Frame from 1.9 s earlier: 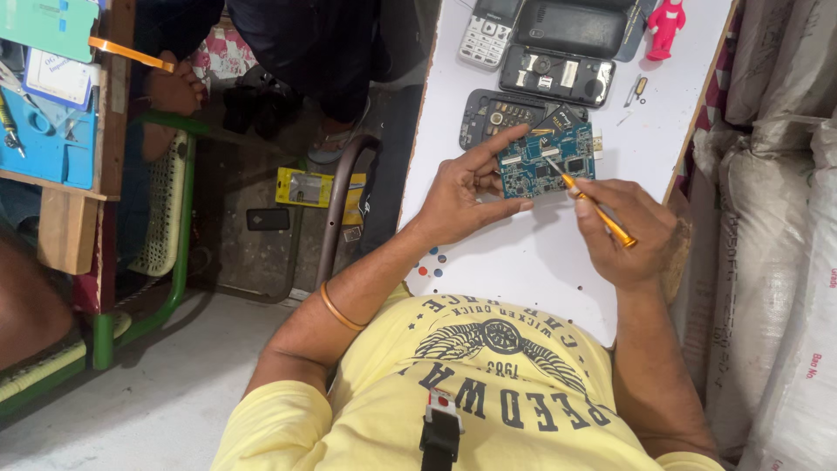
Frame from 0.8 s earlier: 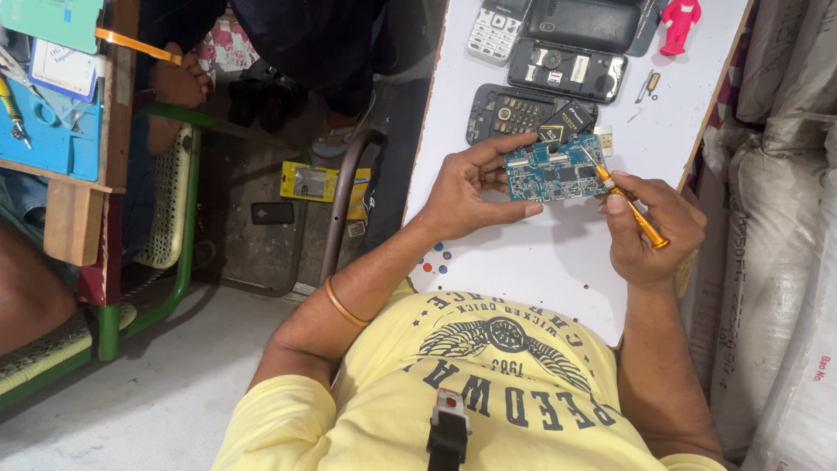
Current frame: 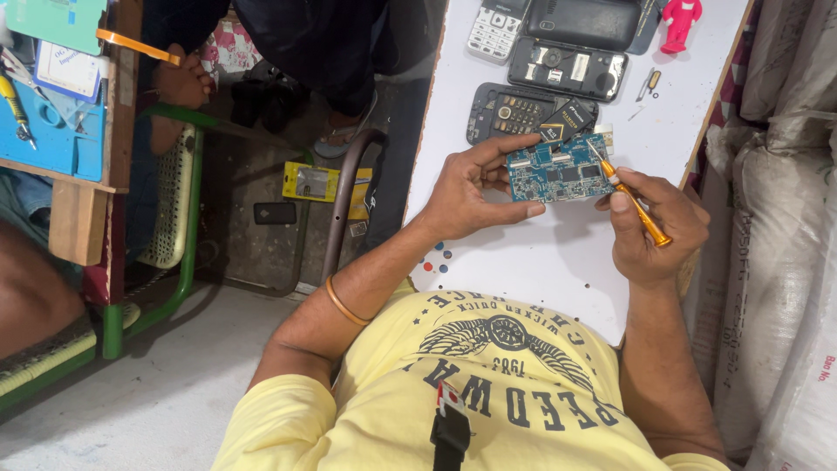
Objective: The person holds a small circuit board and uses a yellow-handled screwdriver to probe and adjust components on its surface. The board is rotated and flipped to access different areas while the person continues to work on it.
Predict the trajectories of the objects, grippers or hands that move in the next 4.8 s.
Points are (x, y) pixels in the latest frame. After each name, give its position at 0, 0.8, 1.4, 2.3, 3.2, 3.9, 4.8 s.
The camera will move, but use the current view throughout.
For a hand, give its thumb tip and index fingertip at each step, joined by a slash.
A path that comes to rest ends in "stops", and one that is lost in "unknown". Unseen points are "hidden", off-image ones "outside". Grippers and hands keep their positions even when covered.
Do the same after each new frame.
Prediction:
blue circuit board: (558, 167) (554, 162) (549, 157) (550, 157) (545, 143) (548, 143) (554, 153)
yellow-handled screwdriver: (629, 196) (622, 195) (612, 188) (607, 194) (603, 193) (588, 199) (575, 209)
left hand: (535, 210)/(536, 138) (535, 209)/(531, 132) (536, 198)/(527, 133) (533, 195)/(532, 131) (531, 181)/(527, 113) (532, 183)/(525, 107) (538, 203)/(536, 113)
right hand: (617, 191)/(622, 173) (608, 195)/(616, 171) (592, 188)/(606, 163) (587, 198)/(601, 173) (588, 191)/(598, 168) (578, 195)/(579, 179) (564, 206)/(565, 187)

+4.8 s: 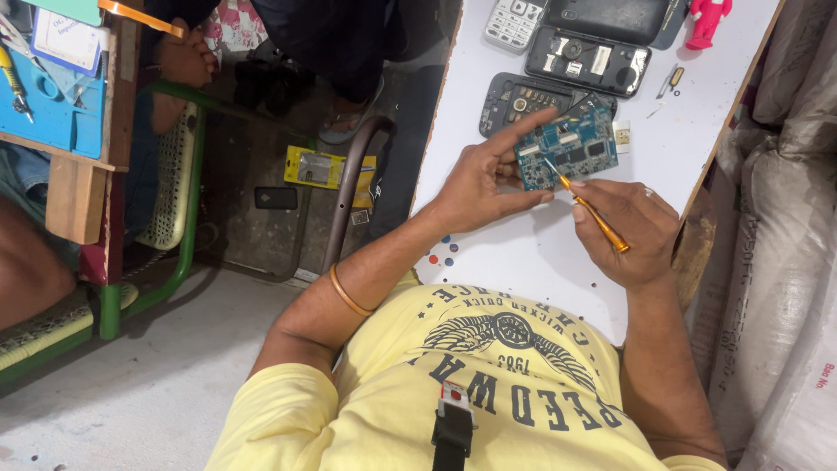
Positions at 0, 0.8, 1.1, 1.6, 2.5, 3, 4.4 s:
yellow-handled screwdriver: (586, 208) (594, 213) (586, 213) (600, 206) (634, 191) (605, 198) (575, 212)
right hand: (575, 204)/(577, 186) (583, 207)/(583, 190) (576, 209)/(577, 189) (590, 200)/(595, 184) (623, 181)/(623, 170) (596, 192)/(601, 176) (565, 210)/(567, 191)

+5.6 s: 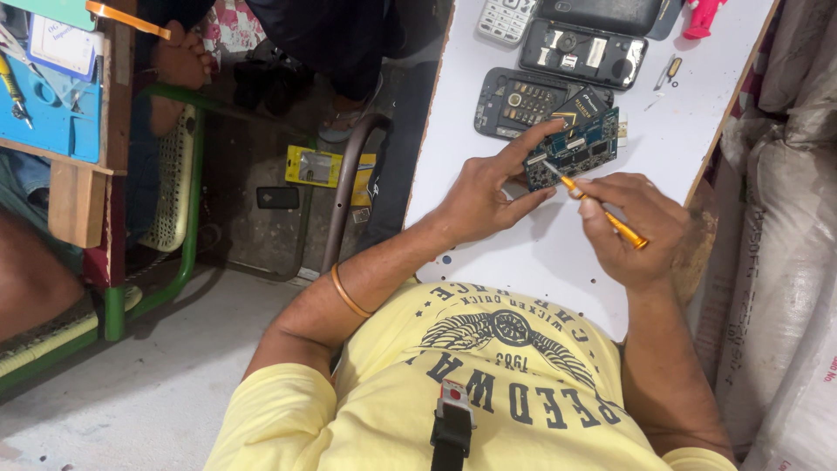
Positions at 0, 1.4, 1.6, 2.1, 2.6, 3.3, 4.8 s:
blue circuit board: (572, 149) (564, 145) (565, 148) (581, 174) (576, 172) (583, 169) (563, 176)
yellow-handled screwdriver: (595, 205) (636, 187) (695, 176) (671, 173) (649, 179) (659, 180) (632, 160)
left hand: (549, 196)/(555, 119) (548, 194)/(546, 110) (546, 199)/(547, 113) (552, 223)/(573, 135) (549, 217)/(570, 131) (542, 166)/(551, 146) (532, 154)/(549, 132)
right hand: (586, 199)/(588, 182) (630, 179)/(628, 165) (692, 173)/(697, 146) (651, 170)/(654, 146) (628, 178)/(638, 156) (634, 179)/(647, 158) (569, 223)/(626, 141)

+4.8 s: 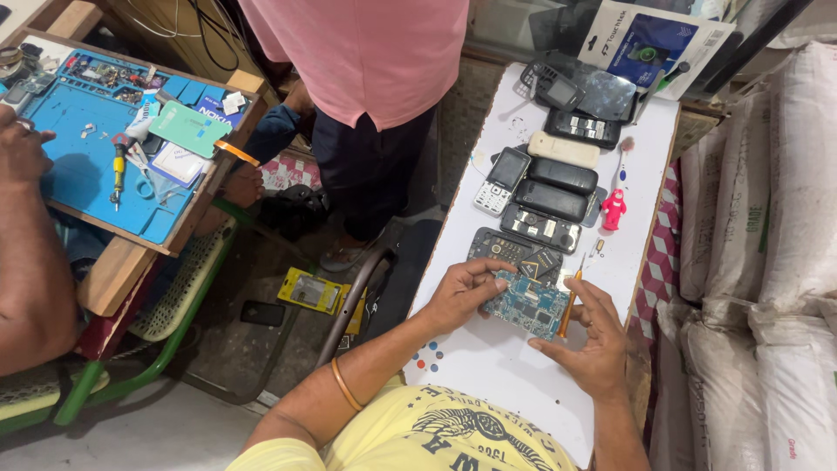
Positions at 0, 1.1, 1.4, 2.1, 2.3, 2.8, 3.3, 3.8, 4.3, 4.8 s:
left hand: (503, 285)/(514, 271) (501, 279)/(515, 267) (508, 286)/(520, 261) (508, 324)/(517, 260) (508, 325)/(516, 260) (506, 326)/(511, 264) (505, 324)/(510, 265) (505, 325)/(496, 269) (517, 330)/(500, 277) (516, 320)/(508, 279)
right hand: (531, 341)/(567, 281) (530, 339)/(563, 286) (534, 337)/(565, 286) (532, 338)/(566, 286) (530, 337)/(565, 285) (529, 335)/(561, 283) (528, 331)/(561, 283) (536, 325)/(562, 296) (552, 320)/(564, 300) (562, 316)/(567, 314)

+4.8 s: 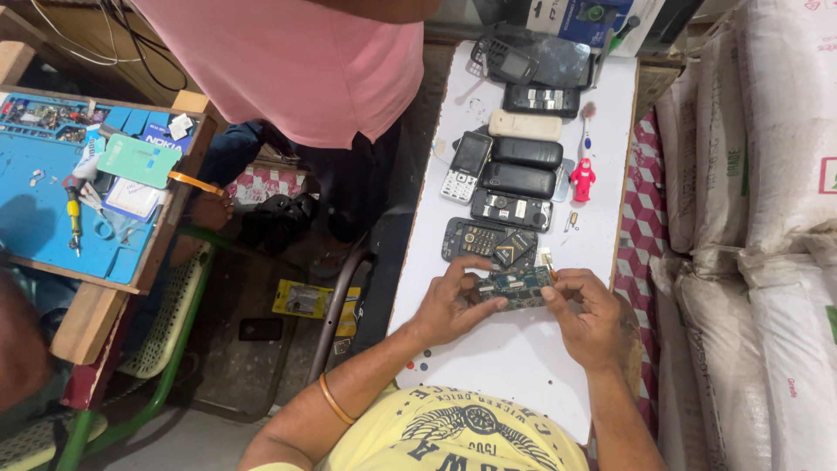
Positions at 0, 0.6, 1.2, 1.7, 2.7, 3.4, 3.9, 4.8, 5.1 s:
blue circuit board: (515, 288) (510, 287) (508, 278) (517, 268) (488, 251) (489, 254) (482, 242) (465, 288) (467, 296)
yellow-handled screwdriver: (549, 268) hidden hidden hidden (576, 271) (571, 278) (582, 273) (550, 314) (533, 313)
left hand: (501, 303)/(489, 262) (494, 302)/(491, 276) (490, 284)/(492, 252) (493, 298)/(481, 238) (478, 278)/(458, 228) (477, 278)/(461, 229) (472, 271)/(449, 222) (447, 251)/(497, 254) (452, 256)/(502, 264)
right hand: (547, 292)/(553, 289) (540, 297)/(544, 291) (536, 304)/(530, 299) (545, 293)/(543, 295) (580, 286)/(576, 256) (575, 291)/(568, 285) (582, 287)/(578, 277) (548, 315)/(536, 296) (526, 315)/(519, 295)

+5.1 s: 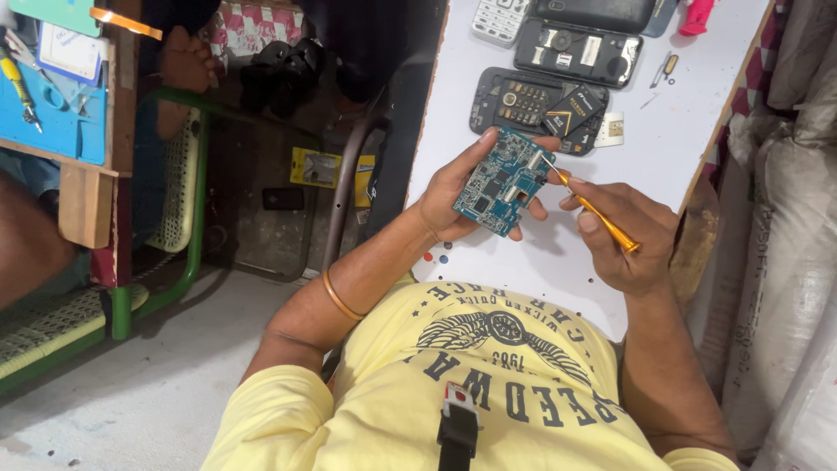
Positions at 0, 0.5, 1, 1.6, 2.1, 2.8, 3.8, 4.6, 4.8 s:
blue circuit board: (504, 182) (510, 181) (509, 181) (504, 172) (502, 162) (501, 162) (521, 181) (517, 173) (504, 167)
yellow-handled screwdriver: (591, 208) (580, 206) (589, 206) (572, 208) (565, 219) (561, 213) (573, 201) (558, 209) (580, 222)
left hand: (487, 129)/(555, 140) (496, 131)/(560, 137) (492, 130)/(557, 135) (483, 123)/(548, 123) (476, 114)/(541, 105) (475, 117)/(536, 110) (512, 171)/(550, 126) (506, 160)/(544, 124) (479, 130)/(544, 128)
right hand: (580, 210)/(575, 183) (570, 209)/(568, 187) (577, 203)/(576, 183) (565, 208)/(558, 192) (556, 217)/(548, 200) (552, 211)/(544, 191) (564, 199)/(561, 178) (553, 203)/(548, 185) (573, 207)/(564, 191)

